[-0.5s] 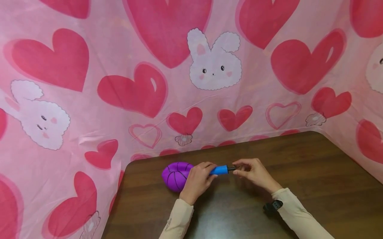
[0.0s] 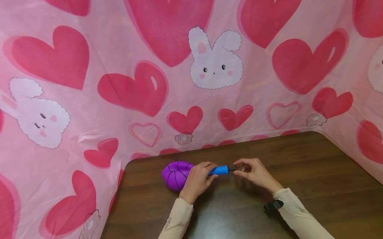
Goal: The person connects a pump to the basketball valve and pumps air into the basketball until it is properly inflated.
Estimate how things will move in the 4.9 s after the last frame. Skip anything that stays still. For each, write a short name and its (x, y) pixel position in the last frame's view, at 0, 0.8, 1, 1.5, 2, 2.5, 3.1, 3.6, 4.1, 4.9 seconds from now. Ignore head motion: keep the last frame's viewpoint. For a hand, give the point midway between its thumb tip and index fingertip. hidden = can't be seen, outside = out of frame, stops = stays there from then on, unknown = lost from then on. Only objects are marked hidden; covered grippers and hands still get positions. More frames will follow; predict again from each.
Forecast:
right hand: (235, 171) (239, 169) (245, 166) (258, 162) (254, 163) (237, 168) (234, 171) (235, 171) (244, 168) (258, 163)

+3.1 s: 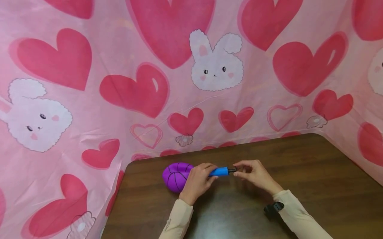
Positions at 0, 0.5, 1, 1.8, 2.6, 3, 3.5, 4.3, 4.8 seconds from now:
right hand: (234, 172) (235, 172) (244, 170) (259, 165) (235, 171) (235, 172) (235, 173) (258, 165) (258, 164)

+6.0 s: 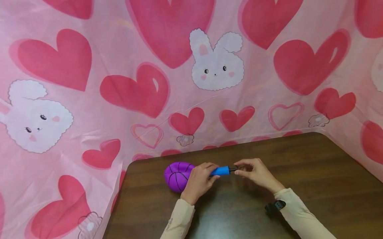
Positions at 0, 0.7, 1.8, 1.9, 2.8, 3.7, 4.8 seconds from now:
right hand: (235, 171) (236, 172) (258, 162) (257, 162) (235, 170) (235, 171) (257, 163)

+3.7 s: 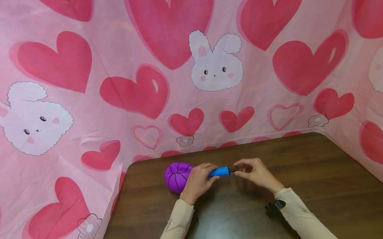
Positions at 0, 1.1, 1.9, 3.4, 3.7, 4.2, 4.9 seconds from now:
right hand: (235, 172) (257, 163) (252, 164) (233, 171) (234, 172) (242, 169) (257, 164)

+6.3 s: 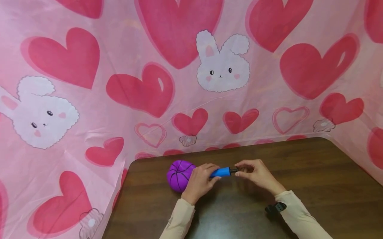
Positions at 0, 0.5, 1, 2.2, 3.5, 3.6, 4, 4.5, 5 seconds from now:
right hand: (236, 172) (236, 173) (240, 172) (259, 164) (235, 172) (235, 172) (235, 172) (239, 170) (256, 164)

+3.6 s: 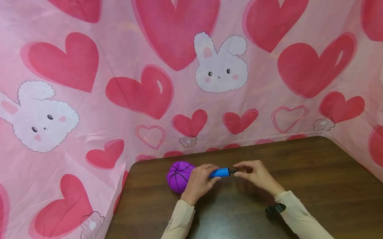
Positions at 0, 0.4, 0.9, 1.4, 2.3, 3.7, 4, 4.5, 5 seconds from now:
right hand: (235, 172) (235, 172) (239, 171) (256, 164) (251, 165) (235, 172) (235, 172) (241, 170) (258, 164)

